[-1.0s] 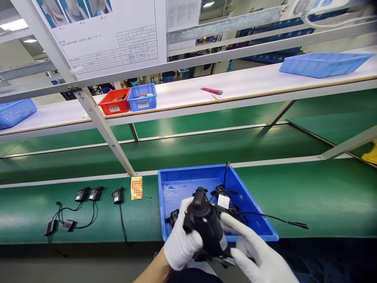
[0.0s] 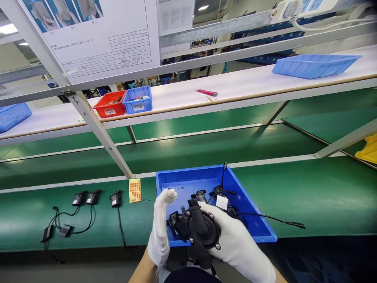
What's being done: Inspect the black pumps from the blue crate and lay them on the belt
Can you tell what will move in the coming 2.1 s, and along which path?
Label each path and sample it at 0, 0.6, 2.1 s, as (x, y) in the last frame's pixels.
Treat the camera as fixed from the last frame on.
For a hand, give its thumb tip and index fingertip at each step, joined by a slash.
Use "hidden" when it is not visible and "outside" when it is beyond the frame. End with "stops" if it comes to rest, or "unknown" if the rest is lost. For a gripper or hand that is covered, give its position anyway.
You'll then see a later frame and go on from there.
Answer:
black pump with cable: (203, 230) (202, 229) (194, 215)
left hand: (157, 234)/(166, 192) (151, 213)/(166, 197) (173, 219)/(177, 201)
right hand: (202, 232)/(192, 205) (198, 235)/(187, 208) (185, 226)/(187, 217)

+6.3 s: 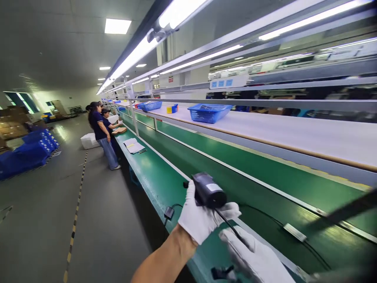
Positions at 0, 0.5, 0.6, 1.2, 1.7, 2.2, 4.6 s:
black pump with cable: (208, 191) (220, 228) (218, 230) (245, 274) outside outside (210, 250)
left hand: (192, 181)/(222, 193) (204, 208)/(238, 229) (202, 208)/(242, 230) outside/(233, 235) outside/(230, 239) (183, 247)/(196, 208) (213, 252)/(217, 252)

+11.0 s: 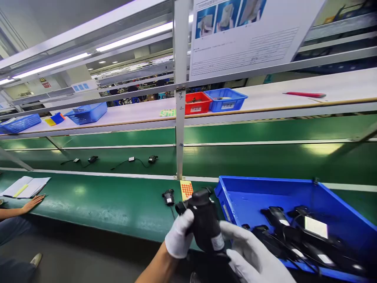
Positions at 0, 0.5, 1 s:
black pump with cable: (205, 222) (236, 238) (238, 240)
left hand: (194, 211)/(209, 202) outside/(204, 204) (176, 223)/(184, 201)

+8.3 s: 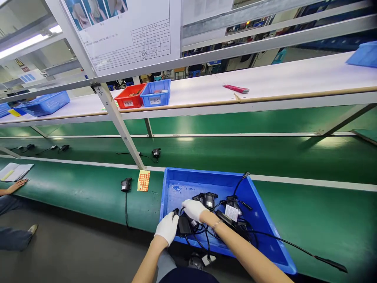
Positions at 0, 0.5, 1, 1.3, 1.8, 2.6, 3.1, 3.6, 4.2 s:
black pump with cable: (178, 220) (178, 220) (175, 223) (185, 208) (182, 198) (169, 174) (192, 203) (193, 211) (203, 213)
left hand: (176, 215)/(176, 213) (208, 279)/outside (175, 232)/(180, 235) (168, 200)/(168, 194) (174, 193)/(185, 193) (152, 172)/(168, 168) (173, 192)/(190, 196) (170, 198)/(199, 199) (199, 229)/(196, 196)
right hand: (181, 210)/(183, 207) (211, 245)/(219, 255) (166, 214)/(169, 209) (176, 201)/(177, 194) (202, 208)/(202, 204) (185, 213)/(182, 203) (204, 229)/(208, 242) (202, 247)/(199, 250) (195, 232)/(195, 208)

